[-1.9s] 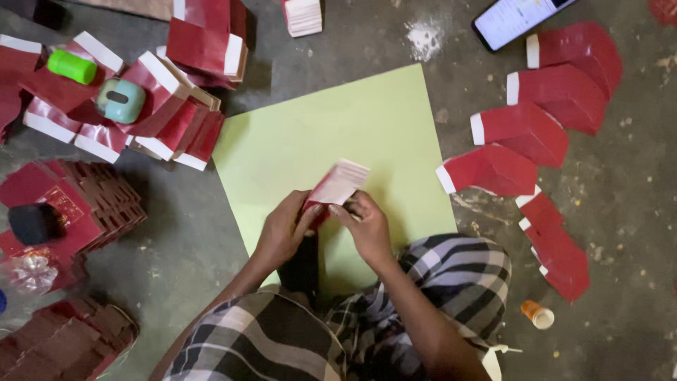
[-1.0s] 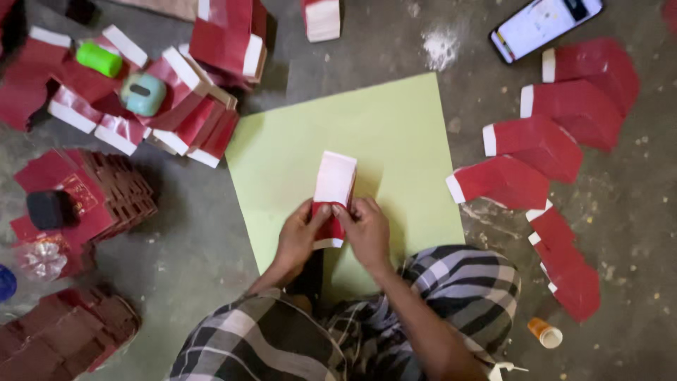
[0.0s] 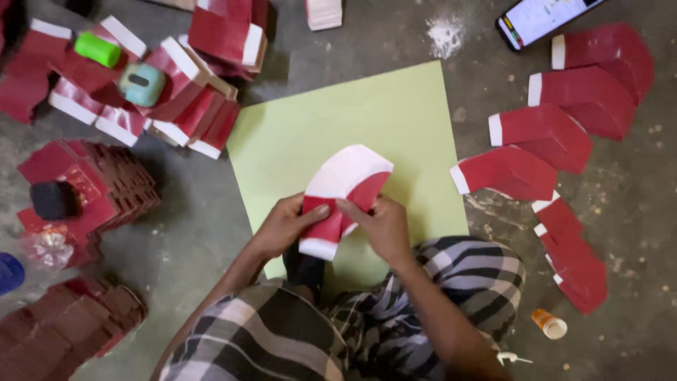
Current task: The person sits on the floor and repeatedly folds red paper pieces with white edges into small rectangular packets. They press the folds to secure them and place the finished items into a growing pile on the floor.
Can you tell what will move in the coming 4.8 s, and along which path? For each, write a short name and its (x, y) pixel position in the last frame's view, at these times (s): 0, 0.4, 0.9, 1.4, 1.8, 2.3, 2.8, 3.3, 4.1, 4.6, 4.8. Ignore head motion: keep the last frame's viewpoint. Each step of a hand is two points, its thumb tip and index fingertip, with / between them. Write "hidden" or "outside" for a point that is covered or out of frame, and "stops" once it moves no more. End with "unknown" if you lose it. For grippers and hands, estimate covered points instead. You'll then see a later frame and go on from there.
stack of red paper pieces with white edges: (342, 198) (342, 200) (354, 195) (364, 187) (337, 194) (331, 200) (329, 207) (323, 202) stops
left hand: (328, 207)/(337, 201) (327, 206)/(336, 199) (331, 202)/(338, 195) (337, 192)/(342, 181) (315, 195)/(317, 180) (312, 204)/(317, 179) (314, 232)/(318, 199) (312, 230)/(316, 197) (318, 232)/(317, 199) (320, 234)/(316, 197) (320, 237)/(315, 199)
right hand: (343, 202)/(347, 200) (343, 208)/(344, 207) (345, 203)/(358, 213) (358, 196)/(360, 192) (364, 217)/(361, 214) (370, 200)/(367, 197) (357, 191)/(359, 189) (353, 195)/(357, 184) (354, 193)/(360, 189) (345, 192)/(349, 187) (348, 193)/(355, 187)

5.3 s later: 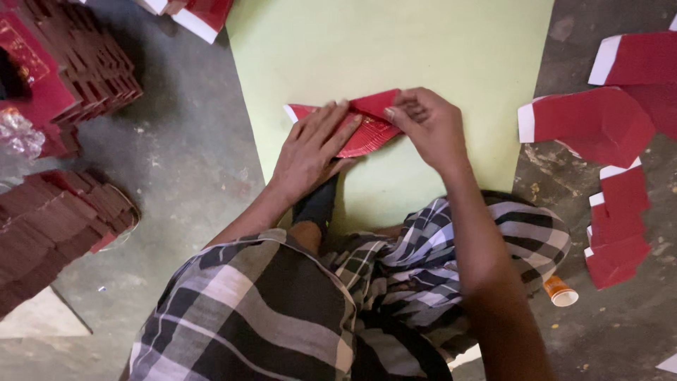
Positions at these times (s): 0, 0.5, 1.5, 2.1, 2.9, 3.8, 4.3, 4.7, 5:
stack of red paper pieces with white edges: (364, 123) (361, 121) (358, 120) (361, 119) (357, 119) (355, 121) (354, 121) (352, 113) (351, 116)
left hand: (355, 165)/(358, 117) (356, 163)/(354, 116) (353, 163)/(351, 115) (353, 161)/(351, 112) (352, 165)/(350, 117) (348, 164)/(344, 115) stops
right hand: (390, 110)/(394, 102) (384, 115)/(391, 96) (396, 106)/(404, 101) (390, 104)/(385, 90) (382, 109)/(390, 95) (388, 109)/(394, 100) (387, 107)/(396, 101) (375, 102)/(379, 87) (379, 107)/(388, 93)

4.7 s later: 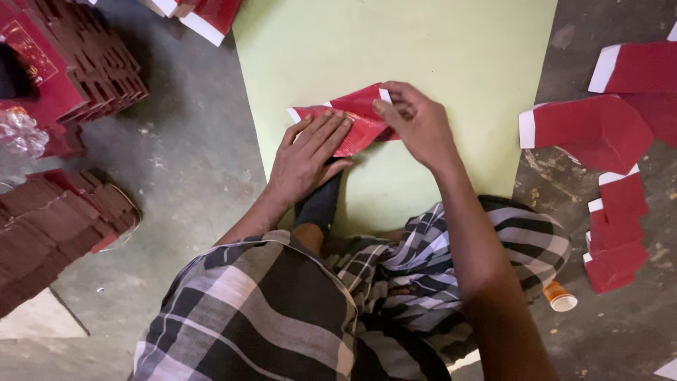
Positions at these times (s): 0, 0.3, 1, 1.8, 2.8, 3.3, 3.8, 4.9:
stack of red paper pieces with white edges: (357, 120) (355, 122) (352, 121) (352, 121) (345, 115) stops
left hand: (351, 168)/(346, 121) (350, 167)/(345, 120) (349, 166)/(342, 121) (346, 167)/(341, 121) (346, 163)/(337, 120) (345, 163)/(335, 120) (343, 161)/(333, 121) (341, 159)/(325, 115)
right hand: (379, 110)/(384, 95) (383, 114)/(392, 100) (376, 115)/(386, 102) (365, 118)/(375, 101) (361, 113)/(365, 93) (359, 116)/(365, 92) (358, 109)/(362, 91) (352, 113)/(363, 100)

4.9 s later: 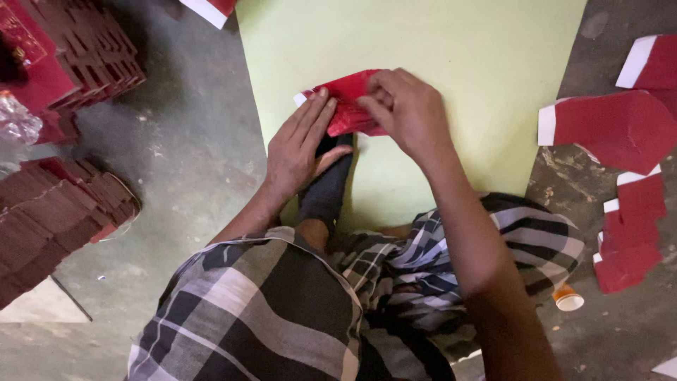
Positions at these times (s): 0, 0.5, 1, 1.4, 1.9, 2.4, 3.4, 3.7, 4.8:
stack of red paper pieces with white edges: (348, 102) (346, 101) (344, 98) (346, 102) (345, 102) (345, 102) (343, 97) (352, 94) (378, 111)
left hand: (347, 148)/(331, 101) (349, 150)/(331, 101) (348, 148)/(328, 100) (346, 151)/(324, 102) (343, 150)/(320, 98) (342, 151)/(321, 102) (329, 130)/(315, 92) (342, 118)/(329, 73) (370, 117)/(358, 69)
right hand: (360, 99)/(373, 85) (354, 101)/(366, 85) (352, 104)/(362, 88) (372, 94)/(380, 79) (371, 94)/(377, 77) (366, 96)/(374, 77) (359, 98)/(365, 83) (357, 106)/(360, 86) (408, 118)/(440, 104)

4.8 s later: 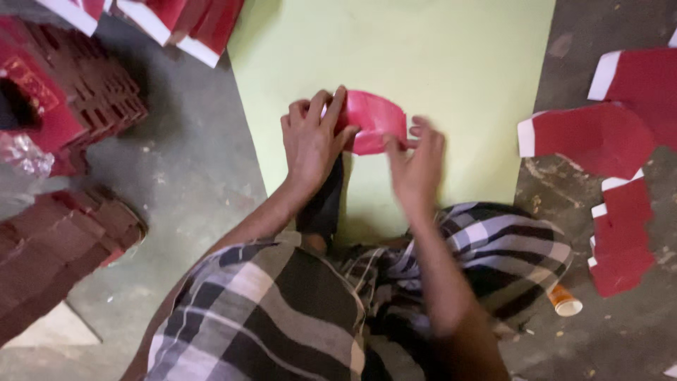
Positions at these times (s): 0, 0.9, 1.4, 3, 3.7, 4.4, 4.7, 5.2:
stack of red paper pieces with white edges: (362, 121) (357, 120) (367, 124) (345, 123) stops
stack of red paper pieces with white edges: hidden hidden hidden outside (382, 10) (364, 224) (372, 199) (378, 179)
left hand: (356, 127)/(341, 84) (360, 131)/(351, 86) (356, 142)/(354, 98) unknown
right hand: (390, 125)/(420, 110) (376, 79)/(368, 115) (475, 65)/(431, 69) (423, 72)/(420, 67) (443, 56)/(444, 45) (385, 218)/(368, 212) (361, 230)/(360, 210) (381, 184)/(378, 180)

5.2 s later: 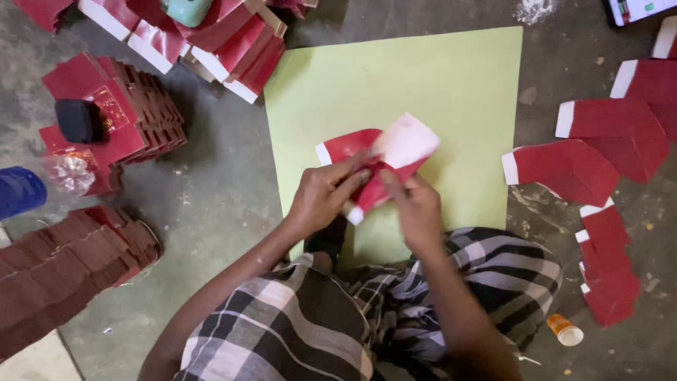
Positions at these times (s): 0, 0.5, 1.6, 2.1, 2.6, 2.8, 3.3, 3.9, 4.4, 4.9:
stack of red paper pieces with white edges: (389, 166) (390, 170) (383, 169) (376, 166) (372, 174) (362, 161) (334, 138) (335, 150) (340, 163) (334, 158)
left hand: (368, 175)/(375, 149) (371, 174)/(374, 148) (363, 180)/(370, 167) (360, 177)/(362, 163) (353, 175)/(355, 166) (335, 163)/(334, 145) (316, 147)/(313, 138) (315, 160)/(318, 136) (329, 191)/(323, 154) (329, 193)/(320, 153)
right hand: (390, 173)/(386, 173) (389, 169)/(383, 168) (380, 180)/(383, 180) (395, 167)/(405, 177) (378, 172)/(380, 174) (374, 168)/(382, 167) (381, 152)/(377, 140) (380, 151)/(375, 140) (362, 146)/(369, 135) (359, 141)/(364, 129)

